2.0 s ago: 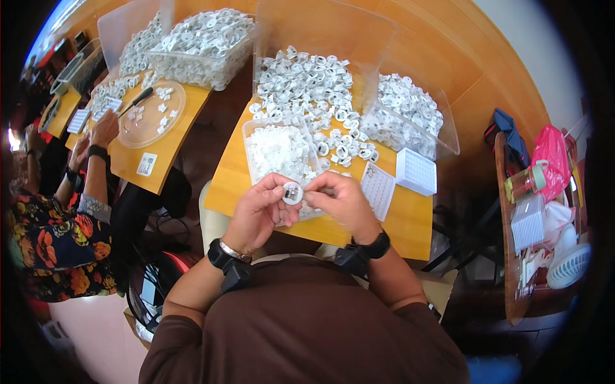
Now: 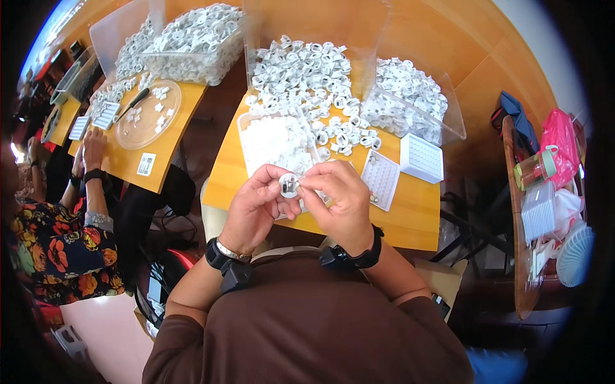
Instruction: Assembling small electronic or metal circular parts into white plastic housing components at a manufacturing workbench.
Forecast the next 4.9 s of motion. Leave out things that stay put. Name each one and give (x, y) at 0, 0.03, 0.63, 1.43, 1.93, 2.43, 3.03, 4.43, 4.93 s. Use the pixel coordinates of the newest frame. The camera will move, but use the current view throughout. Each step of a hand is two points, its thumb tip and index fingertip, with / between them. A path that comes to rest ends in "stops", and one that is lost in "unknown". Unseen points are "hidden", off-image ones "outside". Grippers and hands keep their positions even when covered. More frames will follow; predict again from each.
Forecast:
white round plastic ring housing: (288, 185) (291, 185) (301, 195) (301, 201) (251, 178) (246, 185) (252, 185) (276, 194) (276, 193)
left hand: (275, 180)/(290, 179) (276, 181)/(291, 179) (293, 194)/(302, 189) (293, 201)/(299, 198) (238, 175)/(249, 175) (233, 181)/(244, 180) (240, 183)/(251, 182) (261, 185)/(276, 186) unknown
right hand: (307, 188)/(308, 185) (308, 189)/(310, 186) (310, 198)/(313, 195) (305, 201)/(308, 192) (333, 170)/(329, 164) (298, 171)/(297, 173) (298, 160)/(298, 161) (289, 184)/(287, 183) (296, 178)/(294, 180)

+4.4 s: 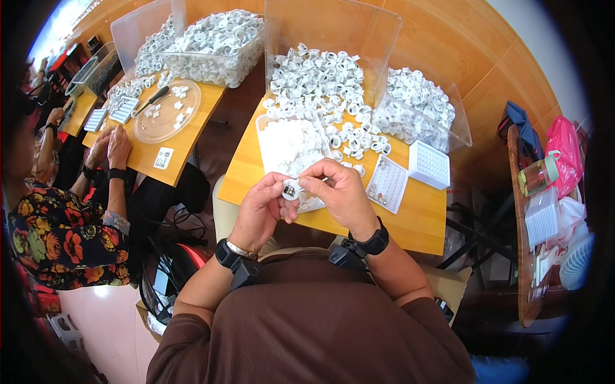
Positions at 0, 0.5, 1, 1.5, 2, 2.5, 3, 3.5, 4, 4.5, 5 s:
white round plastic ring housing: (290, 190) (290, 190) (291, 189) (295, 193) (296, 194) (296, 193) (294, 192) (297, 194) (295, 201) (296, 188) (305, 181)
right hand: (304, 181)/(301, 180) (310, 176)/(308, 178) (313, 188)/(308, 181) (310, 193)/(302, 189) (311, 191)/(304, 186) (308, 189)/(302, 184) (307, 187)/(303, 181) (309, 188)/(302, 183) (305, 194)/(299, 195) (307, 190)/(305, 184) (319, 182)/(321, 178)

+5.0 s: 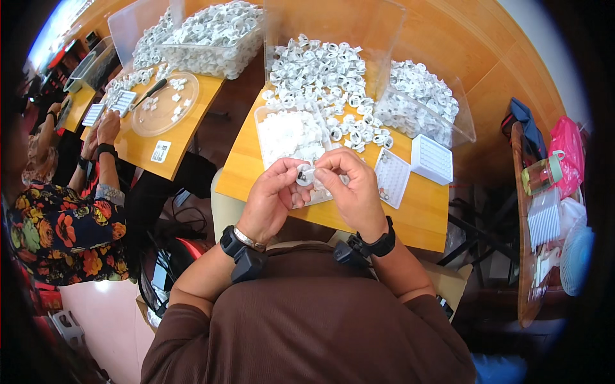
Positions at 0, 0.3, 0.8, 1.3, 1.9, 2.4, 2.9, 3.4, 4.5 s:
white round plastic ring housing: (305, 175) (307, 179) (307, 182) (308, 186) (306, 186) (308, 185) (312, 189) stops
small white plastic cover: (309, 172) (310, 174) hidden hidden hidden hidden (314, 185) (316, 184) hidden
left hand: (292, 168)/(304, 167) (297, 172)/(309, 171) (297, 173)/(308, 173) (298, 175)/(308, 176) (298, 176)/(309, 177) (297, 175)/(308, 174) (301, 183)/(310, 180) stops
right hand: (319, 176)/(321, 172) (320, 174)/(324, 172) (320, 178)/(324, 176) (317, 182)/(323, 179) (318, 185)/(321, 182) (313, 180)/(316, 178) (322, 185)/(324, 183) (323, 185)/(327, 183) (319, 188)/(323, 188)

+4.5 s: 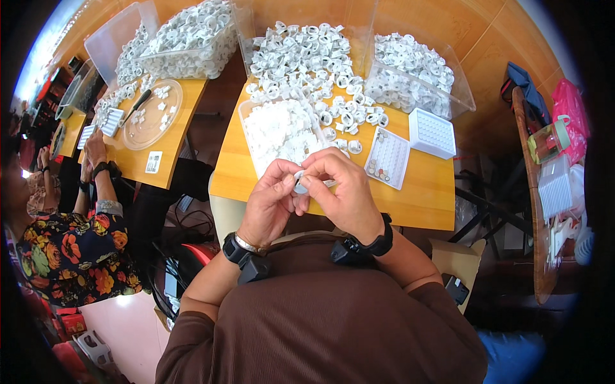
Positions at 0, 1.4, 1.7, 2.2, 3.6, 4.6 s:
small white plastic cover: hidden hidden (304, 175) (307, 189) (307, 182) (307, 180)
left hand: (289, 175)/(299, 171) (289, 175)/(300, 172) (286, 173)/(297, 171) (279, 187)/(296, 181) (291, 179)/(301, 178) (292, 176)/(303, 175)
right hand: (308, 179)/(313, 178) (306, 181)/(307, 178) (311, 176)/(313, 174) (316, 190)/(324, 186) (314, 184)/(320, 182) (313, 180)/(317, 179)

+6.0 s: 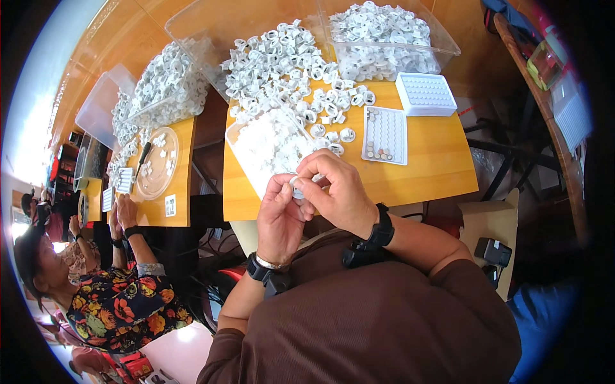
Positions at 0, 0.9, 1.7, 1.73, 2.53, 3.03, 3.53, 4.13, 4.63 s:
right hand: (301, 182)/(307, 179) (305, 181)/(309, 179) (304, 184)/(305, 180) (305, 184)/(305, 179) (310, 191)/(293, 176) (313, 184)/(306, 176) (316, 182)/(306, 173) (312, 183)/(308, 177) (312, 181)/(312, 178)

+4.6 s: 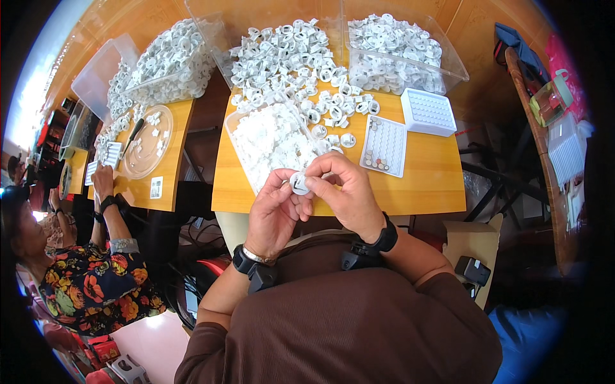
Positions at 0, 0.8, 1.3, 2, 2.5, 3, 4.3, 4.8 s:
white round plastic ring housing: (300, 183) (302, 184) (296, 182) (323, 175) (348, 169) (351, 177) (352, 178) (348, 175)
small white plastic cover: (303, 180) (304, 180) (298, 178) hidden hidden hidden (356, 172) (353, 167)
left hand: (284, 184)/(295, 175) (287, 183)/(298, 178) (284, 181)/(294, 176) (322, 173)/(326, 172) (348, 166)/(351, 166) (351, 174)/(356, 174) (339, 175)/(351, 172) (337, 171)/(345, 168)
right hand: (311, 180)/(312, 178) (310, 183)/(315, 179) (309, 180)/(312, 176) (331, 173)/(332, 169) (358, 168)/(360, 163) (361, 175)/(359, 165) (361, 168)/(363, 164) (362, 165)/(362, 161)

